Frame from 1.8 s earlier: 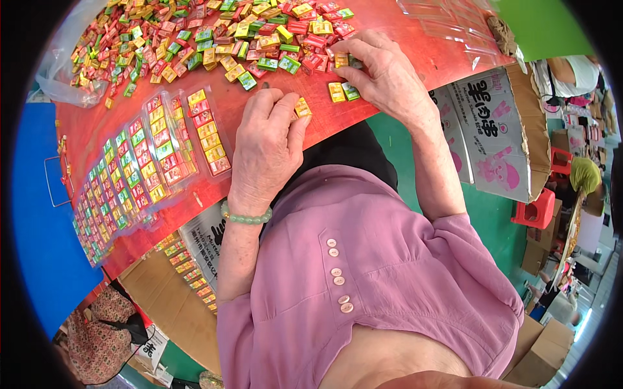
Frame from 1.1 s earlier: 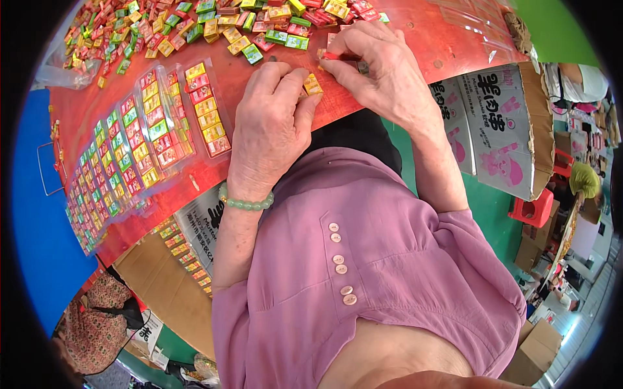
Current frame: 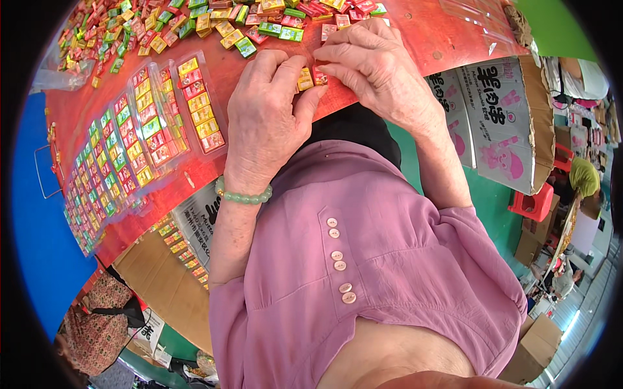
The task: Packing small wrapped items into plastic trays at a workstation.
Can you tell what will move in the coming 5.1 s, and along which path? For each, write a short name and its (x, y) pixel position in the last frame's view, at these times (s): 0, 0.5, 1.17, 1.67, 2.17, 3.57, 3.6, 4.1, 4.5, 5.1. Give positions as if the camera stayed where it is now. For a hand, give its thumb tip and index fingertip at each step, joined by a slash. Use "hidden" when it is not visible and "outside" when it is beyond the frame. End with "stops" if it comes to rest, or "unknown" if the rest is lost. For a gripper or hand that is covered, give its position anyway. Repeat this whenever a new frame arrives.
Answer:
yellow wrapped candy: (305, 79) (306, 80) (309, 84) (309, 83) (305, 80) (305, 80) (305, 80) (305, 82) (307, 91) (306, 93)
yellow wrapped candy: (344, 63) (344, 63) (344, 63) (344, 63) (344, 63) (344, 63) (344, 63) (340, 66) (332, 80) (332, 80)
green wrapped candy: hidden hidden hidden hidden hidden (356, 63) (357, 63) (357, 63) (347, 77) (347, 77)
red wrapped candy: hidden hidden hidden (321, 53) (316, 48) (374, 62) (375, 61) (374, 66) (369, 70) (361, 76)
left hand: (319, 90)/(302, 62) (319, 89)/(308, 59) (320, 89)/(310, 69) (319, 91)/(307, 68) (313, 100)/(295, 55) (311, 94)/(303, 62) (311, 94)/(302, 60) (321, 99)/(308, 60) (319, 96)/(313, 69) (317, 99)/(310, 69)
right hand: (330, 73)/(320, 57) (327, 75)/(322, 55) (325, 78)/(323, 64) (333, 57)/(320, 40) (333, 57)/(321, 42) (361, 78)/(354, 47) (361, 78)/(353, 46) (351, 84)/(337, 49) (338, 93)/(334, 65) (359, 41)/(351, 17)

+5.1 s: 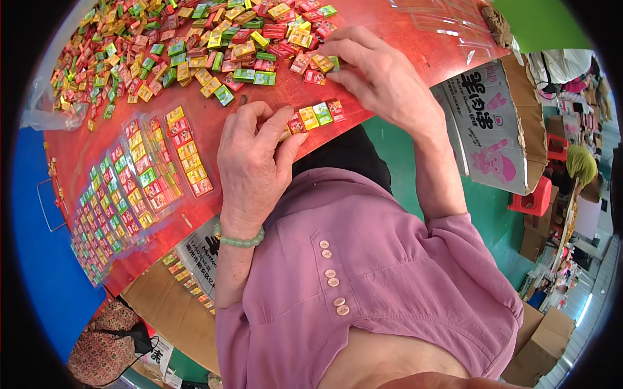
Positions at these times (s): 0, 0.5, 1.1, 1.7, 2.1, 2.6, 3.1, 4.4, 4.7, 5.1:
red wrapped candy: (296, 124) (295, 122) (299, 126) (292, 127) (291, 123) (288, 133) (292, 131) (297, 121) (298, 125) (359, 74)
yellow wrapped candy: (309, 118) (309, 118) (311, 119) (308, 120) (317, 113) (317, 113) (317, 113) (317, 113) (316, 116) (381, 68)
green wrapped candy: (322, 114) (322, 114) (325, 116) (321, 117) (331, 110) (331, 110) (331, 110) (331, 110) (328, 113) (392, 66)
yellow wrapped candy: (323, 63) (361, 98) (352, 118) (351, 115) (351, 114) (351, 114) (351, 114) (355, 108) hidden hidden
clear plastic tray: hidden hidden hidden hidden hidden (383, 28) (359, 39) (403, 44) stops
left hand: (297, 135)/(287, 108) (296, 135)/(287, 108) (299, 137)/(294, 107) (290, 137)/(288, 110) (285, 134)/(285, 107) (282, 145)/(282, 117) (289, 144)/(287, 115) (302, 135)/(291, 103) (298, 137)/(292, 111) (356, 85)/(351, 65)
right hand: (332, 74)/(322, 51) (363, 111)/(354, 83) (335, 139)/(315, 105) (324, 134)/(318, 108) (346, 108)/(345, 68) outside outside (346, 134)/(342, 86) (327, 132)/(322, 100) (381, 82)/(381, 59)

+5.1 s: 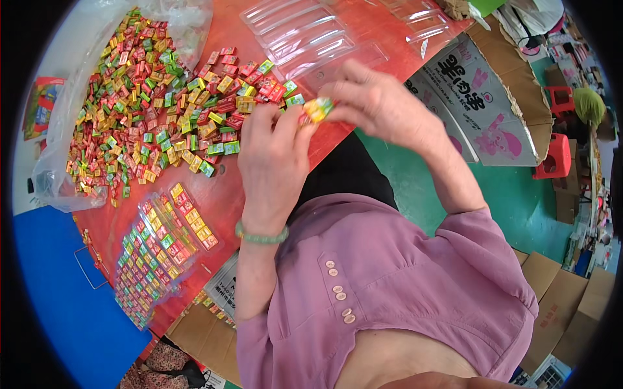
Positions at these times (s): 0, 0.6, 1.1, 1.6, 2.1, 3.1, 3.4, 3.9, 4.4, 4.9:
red wrapped candy: (305, 119) (338, 64) (341, 66) (332, 71) hidden hidden hidden (209, 214) (194, 223) (190, 227)
yellow wrapped candy: (314, 111) (345, 58) (349, 61) (340, 67) (333, 73) (308, 120) (299, 139) (205, 203) (187, 214) (183, 219)
green wrapped candy: (324, 104) (353, 55) (359, 59) hidden hidden hidden (309, 136) (208, 188) (181, 204) (178, 211)
red wrapped candy: hidden hidden hidden hidden hidden hidden (321, 131) (256, 158) (206, 183) (172, 203)
yellow wrapped candy: hidden hidden hidden hidden hidden hidden hidden (203, 163) (167, 190) (166, 195)
clear plastic tray: (349, 62) (349, 62) (348, 67) (342, 69) (337, 74) (350, 119) (308, 136) (210, 198) (189, 212) (185, 219)
left hand: (308, 128)/(298, 112) (342, 76)/(331, 67) (340, 79)/(329, 71) (342, 105)/(328, 74) (349, 108)/(330, 73) (339, 125)/(327, 102) (309, 157)/(287, 127) (242, 222)/(198, 211) (256, 241)/(228, 228) (253, 234)/(228, 219)
right hand: (331, 116)/(323, 94) (358, 64)/(347, 47) (364, 69)/(354, 51) (354, 98)/(345, 52) (356, 104)/(346, 55) (367, 127)/(352, 99) (332, 139)/(309, 108) (208, 156)/(199, 127) (178, 190)/(170, 169) (192, 190)/(179, 181)

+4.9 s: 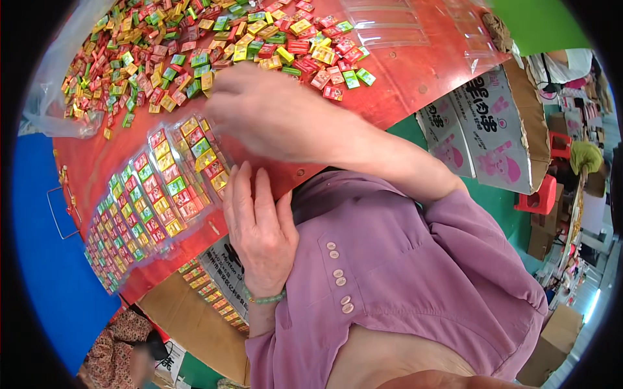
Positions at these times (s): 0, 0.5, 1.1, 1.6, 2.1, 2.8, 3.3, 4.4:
red wrapped candy: (333, 93) (333, 93) (333, 93) (344, 112) (347, 111) (348, 104) (347, 106) (337, 110)
green wrapped candy: (366, 77) (369, 85) (372, 93) (372, 95) hidden hidden hidden (364, 102)
red wrapped candy: hidden hidden hidden hidden hidden hidden (345, 80) (391, 85)
left hand: (284, 194)/(261, 171) (310, 116)/(299, 84) (320, 116)/(319, 91) (323, 127)/(314, 112) (327, 124)/(321, 117) (327, 122)/(327, 101) (328, 117)/(327, 104) (318, 128)/(312, 104)
right hand: (226, 126)/(214, 112) (337, 82)/(328, 62) (369, 104)/(362, 81) (353, 110)/(353, 75) (343, 97)/(344, 77) (353, 96)/(347, 68) (346, 90)/(350, 70) (383, 96)/(386, 77)

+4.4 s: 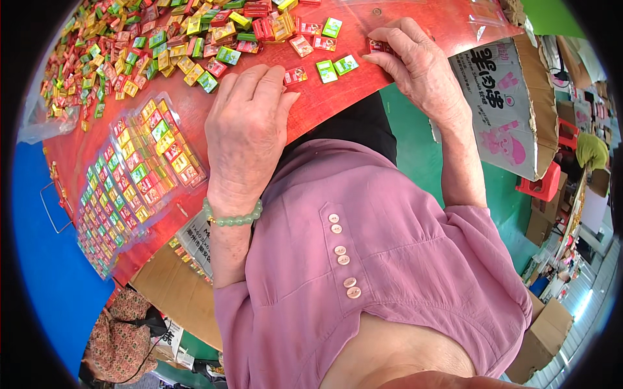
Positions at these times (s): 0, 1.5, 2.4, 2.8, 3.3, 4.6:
red wrapped candy: (295, 76) (307, 63) (304, 64) (303, 69) (305, 71) (295, 91)
green wrapped candy: (326, 71) (325, 72) (306, 45) stops
green wrapped candy: hidden hidden hidden hidden (226, 97) (292, 73)
red wrapped candy: (378, 46) (366, 68) (377, 67) (366, 62) (361, 68) (356, 66)
left hand: (288, 96)/(278, 70) (303, 81)/(298, 56) (286, 77)/(296, 49) (297, 79)/(300, 56) (302, 85)/(297, 64) (295, 100)/(285, 74)
right hand: (368, 58)/(372, 37) (361, 83)/(342, 58) (369, 79)/(365, 55) (359, 82)/(345, 46) (355, 79)/(346, 56) (348, 79)/(345, 56)

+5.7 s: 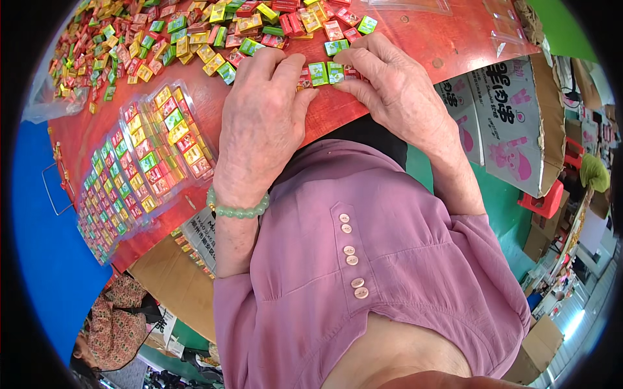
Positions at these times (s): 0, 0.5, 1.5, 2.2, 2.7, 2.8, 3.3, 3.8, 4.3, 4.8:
green wrapped candy: (318, 74) (318, 72) (317, 77) (316, 78) (319, 79) (319, 79) (319, 79) (319, 79) (324, 79) (299, 81)
yellow wrapped candy: hidden hidden hidden hidden hidden hidden hidden outside outside (321, 72)
left hand: (304, 90)/(298, 64) (313, 88)/(306, 68) (307, 97)/(301, 65) (299, 99)/(292, 58) (297, 101)/(288, 64) (298, 100)/(288, 64) (310, 99)/(297, 63) (320, 92)/(307, 56) (327, 90)/(318, 63) (301, 94)/(294, 67)
right hand: (341, 83)/(340, 58) (339, 85)/(332, 57) (352, 90)/(335, 51) (350, 87)/(336, 53) (379, 77)/(376, 47) (397, 51)/(397, 32) (354, 4)/outside outside (345, 12)/(350, 2) (326, 68)/(315, 62)

